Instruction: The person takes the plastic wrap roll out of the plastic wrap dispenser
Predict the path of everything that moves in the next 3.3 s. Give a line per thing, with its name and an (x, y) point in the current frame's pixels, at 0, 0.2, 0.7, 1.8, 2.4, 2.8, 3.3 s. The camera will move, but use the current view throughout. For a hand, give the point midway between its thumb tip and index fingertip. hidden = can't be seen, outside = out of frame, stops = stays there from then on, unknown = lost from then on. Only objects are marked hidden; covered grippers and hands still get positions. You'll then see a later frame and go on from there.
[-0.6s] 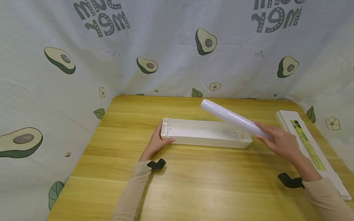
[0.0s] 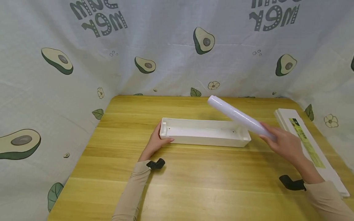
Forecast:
plastic wrap roll: (242, 118) (244, 118) (249, 120) (262, 125) (267, 128) (270, 129) (274, 129)
right hand: (268, 129) (270, 129) (274, 131) (287, 138) (292, 142) (295, 144) (299, 144)

